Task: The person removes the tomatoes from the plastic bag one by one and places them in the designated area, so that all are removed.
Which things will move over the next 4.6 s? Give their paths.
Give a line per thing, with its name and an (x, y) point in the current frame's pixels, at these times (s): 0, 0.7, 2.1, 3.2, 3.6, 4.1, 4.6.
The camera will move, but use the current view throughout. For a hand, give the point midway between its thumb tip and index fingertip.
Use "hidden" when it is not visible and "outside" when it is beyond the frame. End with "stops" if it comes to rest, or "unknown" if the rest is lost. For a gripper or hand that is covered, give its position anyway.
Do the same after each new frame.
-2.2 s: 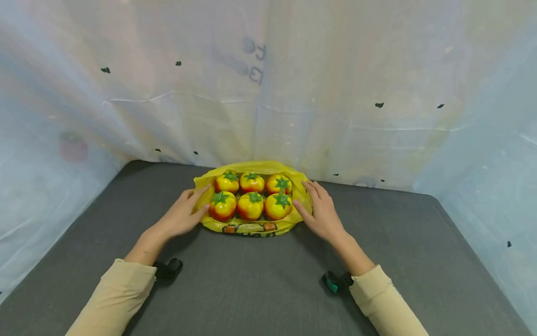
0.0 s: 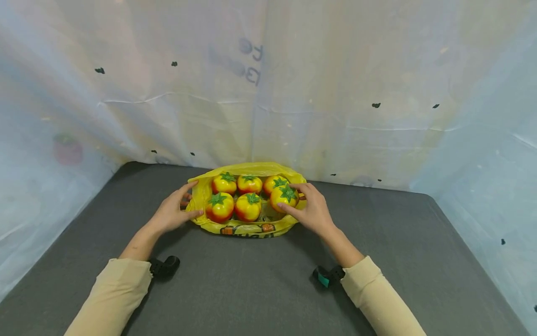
yellow-red tomato: (284, 198) (307, 186) (324, 190) stops
right hand: (280, 197) (304, 184) (322, 185) (309, 172) (290, 172) (274, 180) (271, 182)

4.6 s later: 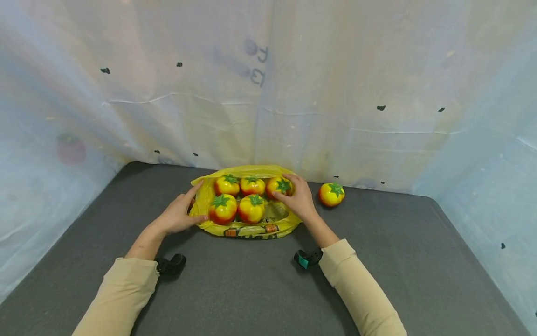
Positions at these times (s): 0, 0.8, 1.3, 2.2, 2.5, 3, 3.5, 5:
yellow-red tomato: (279, 189) (281, 188) (288, 189) (316, 190) (331, 190) (347, 192) (357, 195) (366, 198)
right hand: (275, 184) (275, 186) (282, 186) (311, 189) (326, 189) (343, 190) (353, 192) (364, 195)

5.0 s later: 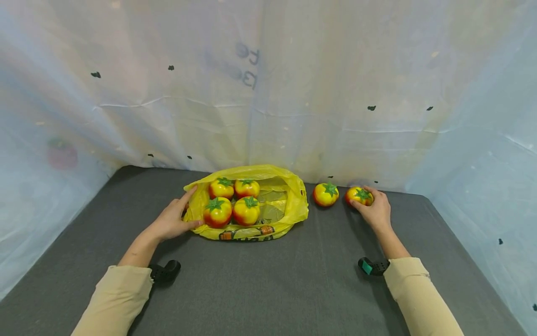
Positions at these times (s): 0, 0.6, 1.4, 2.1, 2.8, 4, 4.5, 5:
yellow-red tomato: (247, 210) (247, 210) (247, 210) (247, 210) (247, 210) (247, 210) (247, 211) (258, 208)
right hand: (357, 194) (346, 186) (310, 183) (285, 188) (263, 196) (244, 206) (245, 208) (257, 206)

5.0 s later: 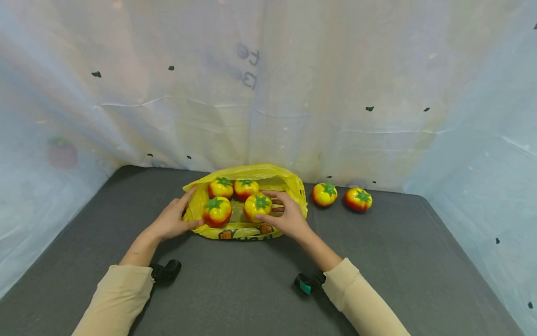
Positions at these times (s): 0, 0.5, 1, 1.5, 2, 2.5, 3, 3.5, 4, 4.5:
yellow-red tomato: (258, 207) (271, 204) (286, 203) (299, 200) (313, 198) (325, 195) (338, 193) (352, 191) (364, 189) (379, 187)
right hand: (256, 205) (270, 202) (286, 200) (298, 197) (312, 195) (325, 192) (338, 190) (352, 188) (366, 185) (382, 183)

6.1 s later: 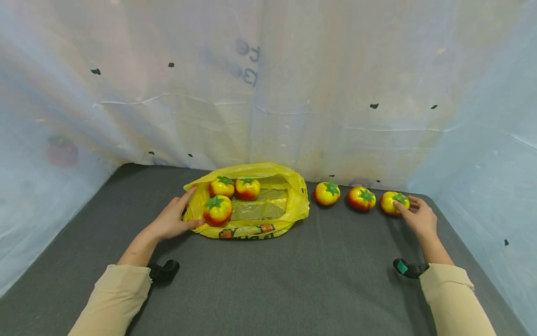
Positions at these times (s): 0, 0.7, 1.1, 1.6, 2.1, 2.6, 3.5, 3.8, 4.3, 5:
right hand: (403, 200) (410, 195) (388, 182) (362, 178) (336, 176) (316, 172) (278, 173) (269, 176) (254, 185) (248, 186)

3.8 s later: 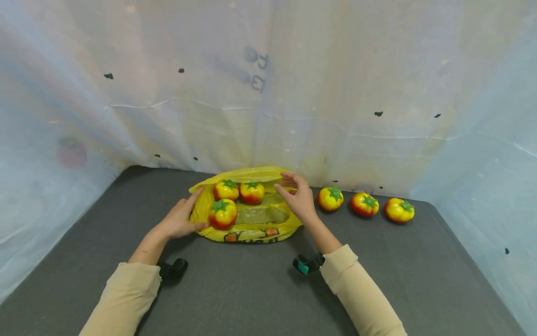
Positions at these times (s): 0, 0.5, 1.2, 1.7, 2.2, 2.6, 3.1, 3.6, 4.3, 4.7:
yellow-red tomato: (252, 192) (252, 192) (251, 193) (253, 193) (255, 197) (264, 196) (280, 193) (297, 194) (313, 196) (321, 202)
right hand: (274, 180) (259, 189) (252, 190) (252, 194) (255, 198) (265, 198) (281, 195) (299, 195) (316, 197) (325, 203)

